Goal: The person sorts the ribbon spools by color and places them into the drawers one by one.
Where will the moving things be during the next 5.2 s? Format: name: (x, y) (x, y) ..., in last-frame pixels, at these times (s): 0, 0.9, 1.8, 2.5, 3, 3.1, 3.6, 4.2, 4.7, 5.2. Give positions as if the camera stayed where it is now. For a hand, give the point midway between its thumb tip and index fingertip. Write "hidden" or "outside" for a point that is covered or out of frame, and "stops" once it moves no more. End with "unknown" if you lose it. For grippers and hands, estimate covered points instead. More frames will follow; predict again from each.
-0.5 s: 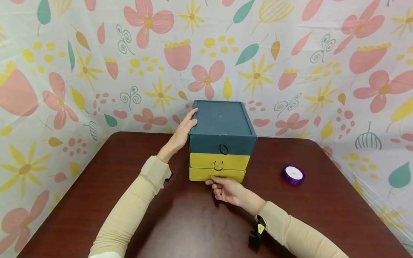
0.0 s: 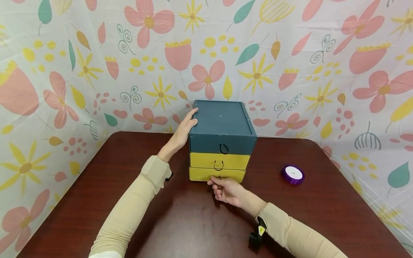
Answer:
yellow drawer with black loop handle: (217, 175) (217, 183) (217, 193) (218, 198) stops
purple ribbon spool: (294, 174) (294, 174) (294, 174) (294, 174) (294, 174) (294, 174) (294, 174) (289, 172) (275, 175) (258, 180)
right hand: (217, 180) (218, 196) (217, 213) (218, 224) (254, 172) (266, 160) (288, 159) (288, 170) (273, 171) (255, 178)

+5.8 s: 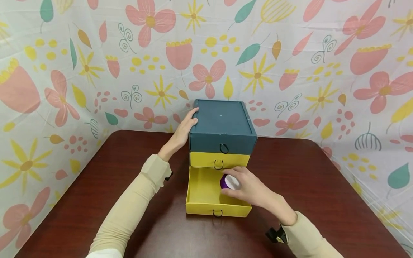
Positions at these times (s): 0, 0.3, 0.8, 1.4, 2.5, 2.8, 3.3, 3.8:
yellow drawer with black loop handle: (217, 196) (217, 196) (217, 196) (217, 196) (219, 198) (220, 196) (219, 189) (219, 182)
purple ribbon spool: (230, 183) (223, 185) (218, 190) (220, 185) stops
right hand: (228, 183) (222, 185) (222, 184) (224, 225) (219, 212) (220, 208) (220, 198) (219, 190)

